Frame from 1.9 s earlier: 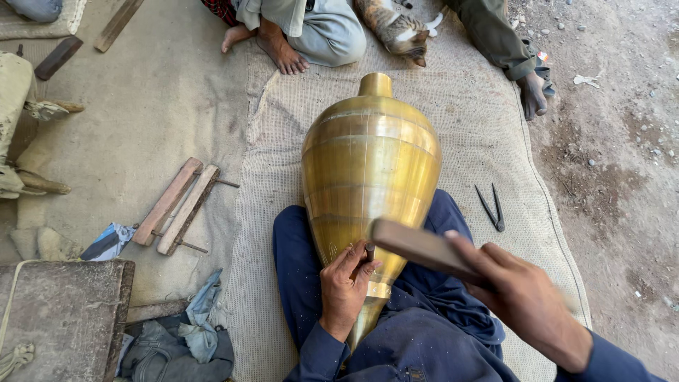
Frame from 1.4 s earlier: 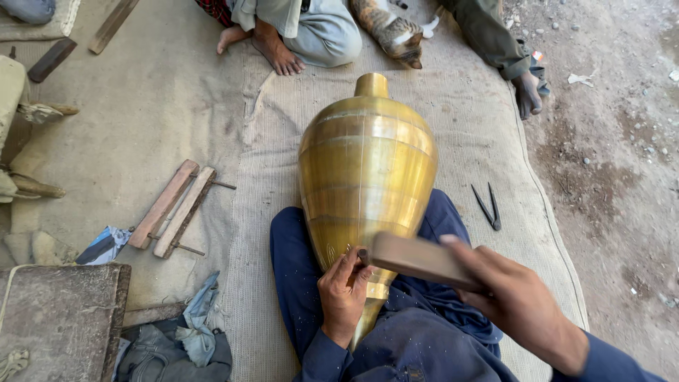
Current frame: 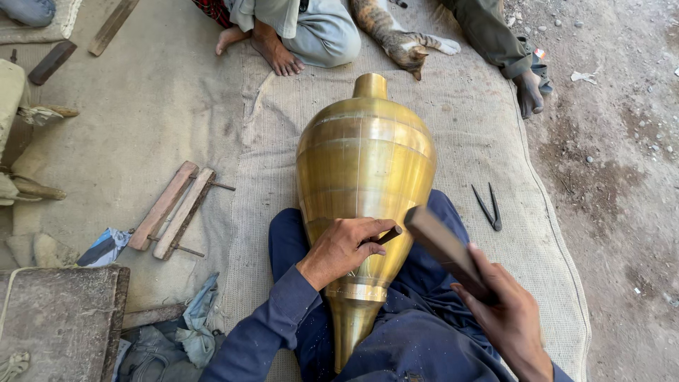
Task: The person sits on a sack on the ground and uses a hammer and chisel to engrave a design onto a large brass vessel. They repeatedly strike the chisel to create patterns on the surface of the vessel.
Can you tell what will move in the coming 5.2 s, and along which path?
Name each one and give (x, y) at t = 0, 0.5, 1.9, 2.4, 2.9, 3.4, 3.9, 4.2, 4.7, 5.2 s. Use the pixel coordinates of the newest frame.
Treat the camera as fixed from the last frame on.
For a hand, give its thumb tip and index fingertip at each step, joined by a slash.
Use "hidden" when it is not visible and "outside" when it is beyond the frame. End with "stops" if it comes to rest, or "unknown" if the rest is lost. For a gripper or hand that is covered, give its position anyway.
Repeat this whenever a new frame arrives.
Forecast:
dark wooden striking stick: (467, 271) (474, 257) (473, 262) (467, 266) (473, 260) (466, 274) (463, 275) (472, 275) (460, 292) (463, 292)
small metal chisel: (386, 237) (376, 235) (372, 244) (371, 244) (372, 246) (373, 247) (375, 252) (376, 255) (377, 257) (379, 259)
left hand: (385, 252)/(396, 223) (380, 248)/(382, 219) (379, 255)/(377, 226) (378, 256)/(378, 228) (379, 258)/(378, 232) (379, 261)/(378, 233) (380, 265)/(382, 238) (378, 266)/(381, 241) (379, 272)/(385, 246) (379, 274)/(389, 247)
right hand: (456, 295)/(474, 246) (454, 277)/(467, 227) (460, 282)/(457, 229) (445, 282)/(445, 229) (458, 287)/(468, 227) (452, 293)/(457, 241) (455, 303)/(464, 245) (457, 304)/(478, 250) (449, 315)/(462, 264) (451, 320)/(465, 265)

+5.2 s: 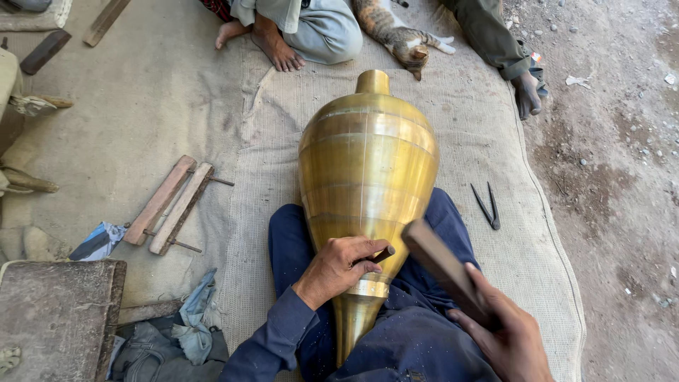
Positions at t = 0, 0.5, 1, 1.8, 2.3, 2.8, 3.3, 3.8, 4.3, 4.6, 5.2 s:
dark wooden striking stick: (464, 289) (464, 284) (468, 251) (434, 253) (459, 256) (450, 260) (469, 275) (470, 280) (462, 261) (453, 264) (467, 269)
small metal chisel: (381, 256) (371, 251) (339, 273) hidden hidden hidden (379, 257) (385, 258) (361, 254) (365, 255) (373, 255)
left hand: (380, 271)/(390, 243) (374, 257)/(375, 233) (355, 269)/(337, 260) (356, 267)/(349, 266) (365, 265)/(359, 254) (374, 265)/(369, 250) (378, 267)/(389, 242) (385, 267)/(396, 247) (373, 262)/(367, 242) (362, 265)/(353, 258) (368, 266)/(360, 252)
right hand: (451, 316)/(466, 262) (451, 312)/(471, 261) (452, 257)/(431, 212) (430, 266)/(370, 244) (457, 275)/(412, 234) (457, 283)/(428, 230) (460, 286)/(460, 236) (461, 298)/(469, 254) (454, 283)/(445, 228) (452, 278)/(402, 242) (454, 289)/(429, 233)

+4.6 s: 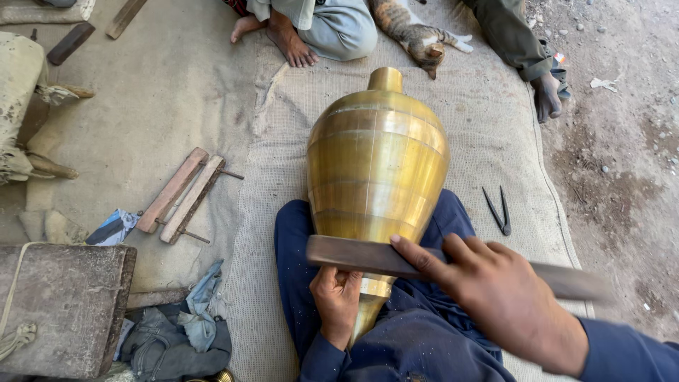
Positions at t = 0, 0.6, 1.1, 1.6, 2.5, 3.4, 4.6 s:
dark wooden striking stick: (456, 267) (470, 274) (477, 285) (462, 297) (471, 266) (485, 272) (483, 249)
small metal chisel: (368, 253) (377, 254) (384, 255) (399, 267) hidden (359, 249) (379, 233)
left hand: (365, 264)/(356, 256) (371, 265)/(363, 251) (382, 266)/(390, 244) (388, 272)/(405, 257) (366, 257)/(351, 240) (370, 257)/(360, 238) (383, 247)/(382, 217)
right hand: (455, 282)/(406, 242) (456, 293)/(433, 234) (461, 315)/(475, 260) (452, 318)/(475, 278) (461, 273)/(403, 234) (459, 285)/(437, 236) (462, 264)/(462, 209)

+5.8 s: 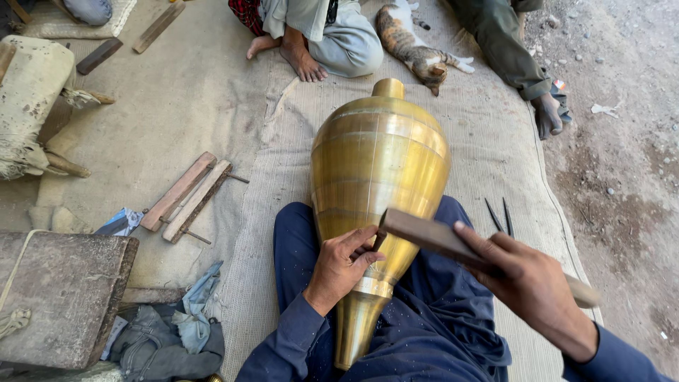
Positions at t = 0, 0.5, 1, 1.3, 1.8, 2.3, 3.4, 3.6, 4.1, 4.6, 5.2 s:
dark wooden striking stick: (485, 256) (446, 254) (434, 230) (488, 258) (468, 253) (479, 265) (477, 237) (473, 245) (474, 235) (477, 255) (489, 266)
small metal chisel: (378, 242) (363, 244) (348, 246) (349, 243) (351, 239) (353, 234) hidden hidden (361, 241) (378, 233) (392, 234)
left hand: (382, 255)/(380, 226) (371, 255)/(361, 243) (367, 252)/(344, 233) (365, 249)/(355, 242) (377, 247)/(364, 216) (366, 239)/(353, 220) (363, 247)/(342, 233) (365, 246)/(351, 234) (377, 241)/(370, 237) (386, 247)/(384, 217) (391, 249)/(403, 222)
right hand: (468, 275)/(463, 221) (457, 277)/(419, 222) (445, 251)/(407, 200) (461, 265)/(397, 224) (468, 275)/(443, 215) (462, 285)/(453, 228) (444, 249)/(387, 207) (439, 253)/(382, 216) (452, 252)/(413, 200) (462, 280)/(457, 221) (464, 288)/(487, 243)

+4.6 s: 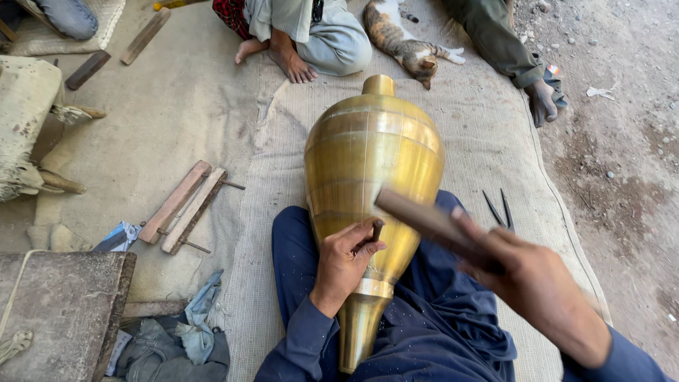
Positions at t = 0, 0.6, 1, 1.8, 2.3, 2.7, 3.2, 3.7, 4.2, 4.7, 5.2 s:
dark wooden striking stick: (475, 249) (490, 260) (488, 240) (455, 247) (498, 237) (477, 241) (489, 249) hidden hidden hidden (491, 276)
small metal chisel: (376, 232) (390, 233) (389, 233) (378, 236) (372, 238) (374, 236) (296, 234) (296, 239) (302, 236) (304, 238) (296, 243)
left hand: (384, 247)/(381, 217) (389, 248)/(400, 220) (389, 246)/(394, 217) (361, 247)/(351, 239) (382, 244)/(373, 217) (385, 248)/(380, 228) (308, 228)/(293, 214) (308, 231)/(290, 221) (308, 232)/(291, 217) (309, 236)/(291, 222) (312, 244)/(299, 233)
right hand: (462, 276)/(453, 217) (465, 283)/(487, 236) (462, 265)/(485, 211) (446, 265)/(386, 225) (469, 253)/(437, 198) (467, 276)/(448, 221) (464, 260)/(491, 231) (471, 230)/(476, 214) (438, 93)/(403, 110) (425, 107)/(422, 103) (478, 295)/(490, 277)

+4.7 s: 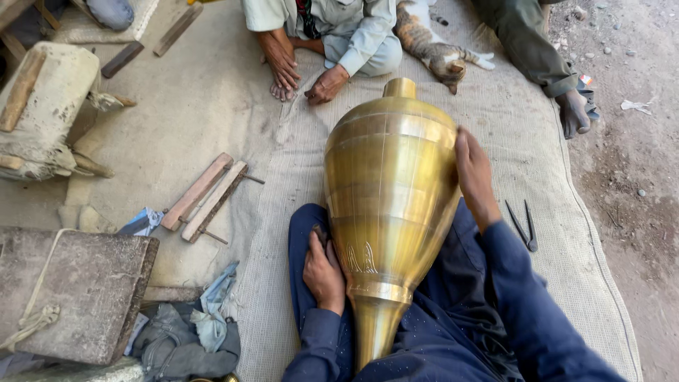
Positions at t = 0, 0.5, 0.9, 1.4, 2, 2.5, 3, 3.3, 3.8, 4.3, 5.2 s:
dark wooden striking stick: hidden (510, 288) (537, 293) (488, 286) (493, 283) (502, 267) (506, 258) (502, 265) (497, 254) (511, 268) (496, 265)
small metal chisel: (320, 236) (313, 240) (393, 221) (414, 232) (415, 229) (410, 227) (402, 226) (399, 228) (392, 227) (386, 234) (385, 238)
left hand: (326, 234)/(309, 219) (328, 243)/(316, 230) (399, 235)/(401, 209) (410, 246)/(429, 220) (409, 246)/(426, 216) (407, 242)/(418, 212) (404, 243)/(409, 213) (401, 243)/(403, 212) (399, 244)/(397, 211) (395, 246)/(389, 213) (395, 251)/(388, 221)
right hand: (454, 111)/(451, 107) (494, 307)/(508, 289) (507, 288)/(535, 287) (471, 308)/(504, 264) (490, 305)/(516, 261) (484, 298)/(508, 250) (491, 290)/(508, 238) (495, 297)/(496, 249) (496, 288)/(491, 232) (499, 294)/(481, 242) (495, 294)/(478, 239)

